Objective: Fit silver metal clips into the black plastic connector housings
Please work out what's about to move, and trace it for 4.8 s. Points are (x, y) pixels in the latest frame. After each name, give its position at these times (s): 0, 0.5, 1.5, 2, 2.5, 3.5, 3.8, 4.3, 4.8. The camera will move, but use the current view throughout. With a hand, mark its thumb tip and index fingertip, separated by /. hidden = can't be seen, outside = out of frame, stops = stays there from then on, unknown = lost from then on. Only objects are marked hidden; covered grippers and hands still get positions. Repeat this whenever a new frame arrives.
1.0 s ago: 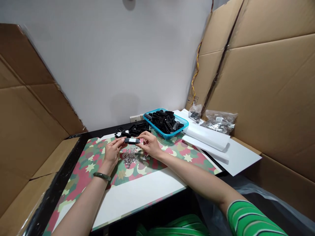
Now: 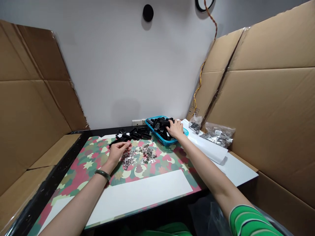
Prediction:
black plastic connector housing: hidden hidden hidden (135, 144) (133, 149) (127, 143) (125, 144) (125, 144) (131, 149)
left hand: (132, 142)/(131, 145) (133, 143)/(132, 147) (126, 138)/(126, 141) (131, 148)/(130, 137) (132, 150)/(130, 144) (126, 144)/(123, 138) (125, 146)/(122, 139) (126, 146)/(125, 142) (133, 152)/(132, 146)
right hand: (167, 126)/(170, 121) (155, 129)/(152, 123) (147, 137)/(145, 139) (137, 142)/(136, 144) (136, 145)/(134, 147) (140, 142)/(139, 143) (136, 149)/(135, 149) (132, 147)/(132, 148) (132, 148)/(132, 149)

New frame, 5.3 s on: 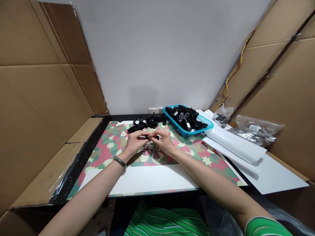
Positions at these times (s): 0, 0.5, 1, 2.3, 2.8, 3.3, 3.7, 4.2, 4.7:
left hand: (150, 139)/(151, 135) (149, 140)/(151, 136) (151, 139)/(149, 133) (150, 137)/(149, 132) (150, 137)/(151, 134) (149, 137)/(151, 135) (149, 137)/(150, 134) (149, 137)/(149, 132) (147, 132)/(147, 138)
right hand: (150, 137)/(149, 138) (150, 137)/(148, 140) (151, 130)/(151, 137) (152, 131)/(151, 131) (150, 141)/(145, 140) (148, 141)/(145, 139) (149, 139)/(145, 138) (149, 137)/(146, 129) (148, 135)/(148, 131)

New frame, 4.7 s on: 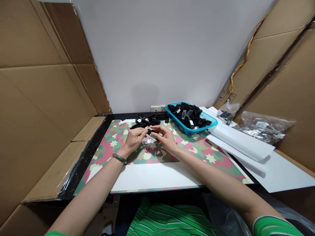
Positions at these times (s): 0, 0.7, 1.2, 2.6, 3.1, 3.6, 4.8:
black plastic connector housing: (153, 133) (152, 134) (149, 130) (142, 132) (142, 129) (150, 139) (153, 137)
left hand: (149, 130)/(150, 136) (149, 130)/(148, 135) (144, 125)/(144, 129) (146, 131)/(147, 127) (146, 129)/(146, 124) (150, 132)/(152, 131) (150, 132)/(152, 132)
right hand: (151, 133)/(151, 129) (151, 132)/(150, 128) (154, 130)/(154, 128) (148, 145)/(148, 149) (153, 137)/(153, 139) (153, 130)/(154, 132) (153, 135)/(150, 132)

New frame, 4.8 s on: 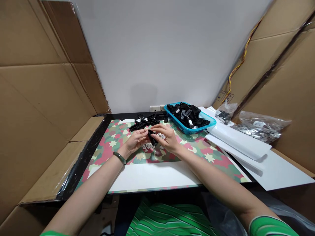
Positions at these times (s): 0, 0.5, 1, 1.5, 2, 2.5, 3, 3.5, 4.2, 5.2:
black plastic connector housing: (153, 137) (153, 137) (154, 135) (155, 134) (155, 135) (154, 137) (155, 136) (155, 135) (199, 112) hidden
left hand: (149, 131)/(151, 131) (149, 131)/(151, 131) (150, 132)/(149, 131) (151, 133)/(151, 129) (151, 132)/(152, 132) (151, 131)/(149, 135) (150, 128)/(149, 134) (151, 130)/(149, 132) (152, 133)/(149, 134) (159, 122)/(158, 124)
right hand: (153, 134)/(150, 132) (152, 135)/(149, 132) (149, 138)/(148, 132) (154, 129)/(154, 132) (153, 129)/(154, 131) (153, 133)/(153, 134) (153, 131)/(151, 133) (152, 130)/(152, 134) (200, 114)/(199, 110) (186, 115)/(183, 115)

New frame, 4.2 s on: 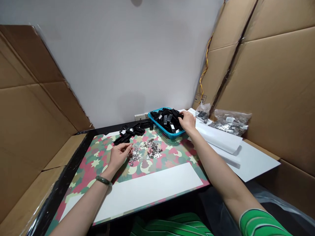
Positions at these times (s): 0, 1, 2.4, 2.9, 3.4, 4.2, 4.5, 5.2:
black plastic connector housing: hidden (142, 129) (142, 140) (141, 141) (133, 143) (135, 144) (137, 143) (147, 148)
small silver metal clip: hidden hidden hidden hidden (149, 147) (146, 140) (145, 140) (145, 144)
left hand: (134, 145)/(133, 145) (143, 131)/(142, 133) (133, 140)/(134, 139) (139, 141)/(138, 134) (140, 142)/(139, 140) (140, 141)/(139, 139) (142, 142)/(143, 139) (146, 148)/(145, 143)
right hand: (180, 117)/(179, 114) (165, 121)/(163, 122) (147, 140)/(144, 137) (147, 139)/(145, 136) (149, 147)/(149, 149) (146, 139)/(149, 142) (146, 140)/(147, 140) (146, 143)/(147, 145)

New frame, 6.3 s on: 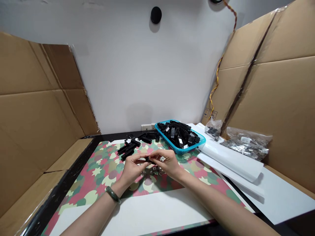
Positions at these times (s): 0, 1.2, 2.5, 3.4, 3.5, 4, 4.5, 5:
right hand: (150, 158)/(149, 159) (151, 158)/(150, 159) (151, 155)/(150, 152) (153, 149)/(149, 150) (154, 152)/(152, 149) (150, 165)/(147, 161) (151, 164)/(146, 158) (150, 163)/(145, 156)

